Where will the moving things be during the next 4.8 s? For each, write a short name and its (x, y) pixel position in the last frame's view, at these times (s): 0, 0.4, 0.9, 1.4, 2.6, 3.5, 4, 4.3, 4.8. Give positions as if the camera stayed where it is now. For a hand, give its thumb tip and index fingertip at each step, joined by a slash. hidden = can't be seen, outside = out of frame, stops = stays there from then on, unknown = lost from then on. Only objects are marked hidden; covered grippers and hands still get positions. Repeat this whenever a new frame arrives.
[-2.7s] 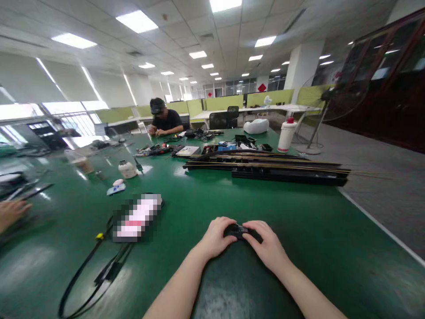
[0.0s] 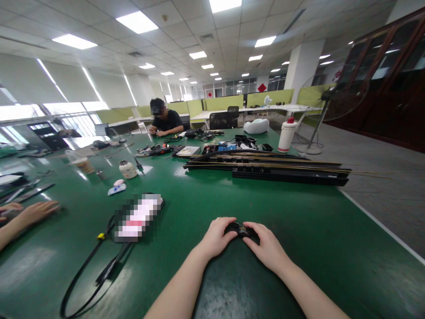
small green circuit board: (242, 229) (241, 229) (242, 229) (242, 230) (252, 221) (261, 216) (262, 215) (261, 215) (250, 223)
right hand: (246, 237)/(242, 225) (245, 236)/(242, 226) (245, 236)/(242, 227) (244, 235)/(241, 229) (253, 225)/(251, 220) (261, 219)/(263, 216) (262, 218)/(263, 214) (261, 219)/(261, 215) (251, 226)/(249, 221)

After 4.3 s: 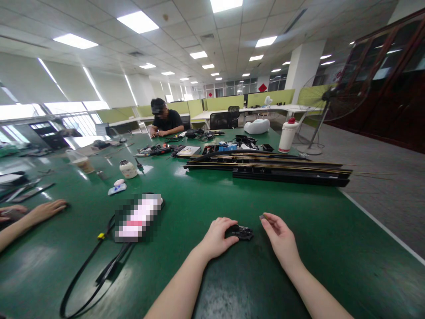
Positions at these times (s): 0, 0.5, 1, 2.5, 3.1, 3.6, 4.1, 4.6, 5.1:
small green circuit board: (262, 216) (251, 224) (241, 229) (242, 230) (242, 230) (241, 229) (240, 228) (240, 228) (245, 225)
right hand: (262, 219)/(262, 215) (252, 227)/(250, 222) (244, 240)/(239, 234) (258, 229)/(252, 219) (255, 227)/(249, 223) (247, 228)/(243, 224) (243, 235)/(240, 231) (243, 236)/(240, 231) (249, 226)/(247, 221)

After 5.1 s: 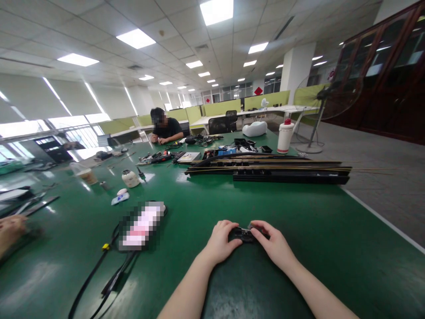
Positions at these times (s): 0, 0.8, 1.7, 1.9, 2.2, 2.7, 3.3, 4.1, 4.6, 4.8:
small green circuit board: (248, 228) (264, 217) (266, 216) (266, 216) (262, 218) (247, 230) stops
right hand: (253, 229)/(250, 224) (265, 220)/(266, 215) (267, 218)/(267, 214) (266, 219)/(267, 213) (262, 222)/(262, 217) (250, 233)/(247, 228) (247, 240)/(242, 235) (251, 242)/(244, 226) (253, 242)/(246, 225) (255, 240)/(247, 224)

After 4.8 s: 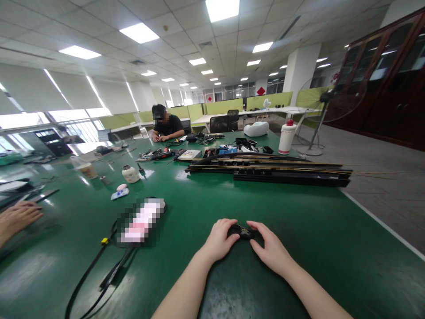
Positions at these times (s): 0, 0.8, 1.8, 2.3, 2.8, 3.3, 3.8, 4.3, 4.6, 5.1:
small green circuit board: (244, 231) (244, 231) (243, 231) (243, 230) (243, 231) (250, 227) (261, 218) (271, 215) stops
right hand: (254, 239)/(246, 223) (260, 238)/(247, 225) (249, 233)/(244, 230) (247, 239)/(243, 234) (247, 238)/(243, 233) (253, 230)/(250, 225) (262, 222)/(262, 218) (271, 217)/(273, 213) stops

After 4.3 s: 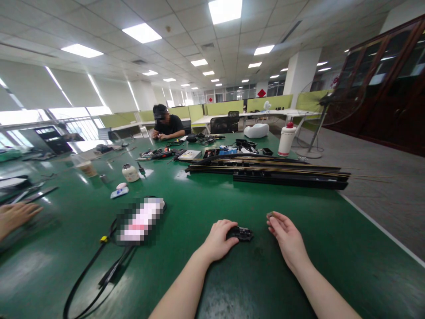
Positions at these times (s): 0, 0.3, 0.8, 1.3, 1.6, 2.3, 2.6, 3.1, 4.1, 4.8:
small green circuit board: (270, 215) (271, 215) (271, 215) (271, 215) (272, 215) (270, 215) (267, 216) (247, 226) (244, 231) (244, 231)
right hand: (270, 218)/(272, 213) (271, 218)/(273, 213) (272, 217)/(272, 213) (274, 216)/(271, 214) (273, 217)/(271, 214) (271, 218)/(272, 214) (269, 218)/(268, 214) (250, 231)/(247, 225) (266, 217)/(257, 216) (265, 218)/(256, 219)

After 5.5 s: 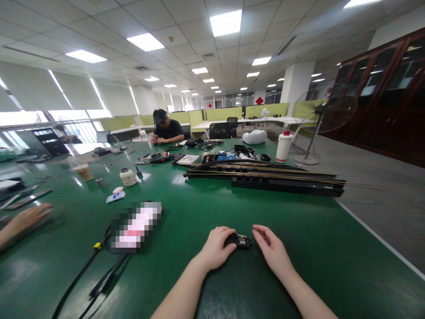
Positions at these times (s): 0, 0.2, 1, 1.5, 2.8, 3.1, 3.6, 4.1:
small green circuit board: (242, 238) (242, 238) (242, 237) (251, 231) (261, 225) (261, 225) (257, 227) (242, 237)
right hand: (254, 232)/(252, 228) (248, 240)/(244, 233) (246, 244)/(243, 239) (252, 235)/(251, 229) (261, 229)/(262, 223) (262, 228)/(262, 223) (259, 231)/(258, 224) (246, 242)/(243, 235)

